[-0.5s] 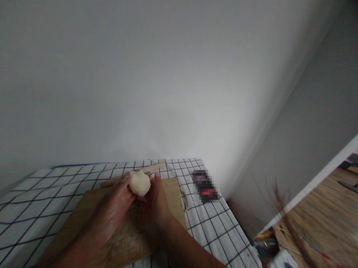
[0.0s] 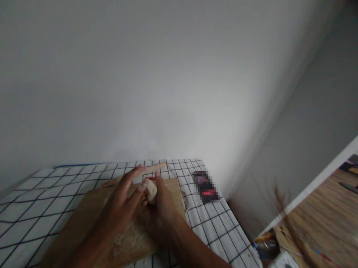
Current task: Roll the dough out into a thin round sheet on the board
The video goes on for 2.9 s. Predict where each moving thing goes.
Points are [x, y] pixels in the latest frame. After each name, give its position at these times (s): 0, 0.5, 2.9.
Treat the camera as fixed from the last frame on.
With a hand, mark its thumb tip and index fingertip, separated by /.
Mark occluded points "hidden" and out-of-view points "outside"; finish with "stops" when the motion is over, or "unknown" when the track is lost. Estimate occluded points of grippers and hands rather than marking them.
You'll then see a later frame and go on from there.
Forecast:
pale dough: [143, 189] [146, 197] hidden

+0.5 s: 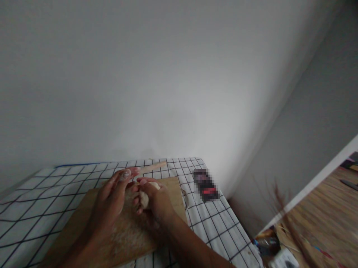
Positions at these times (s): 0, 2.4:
left hand: [131, 172]/[136, 172] [136, 186]/[145, 169]
right hand: [142, 183]/[140, 183] [151, 180]/[143, 196]

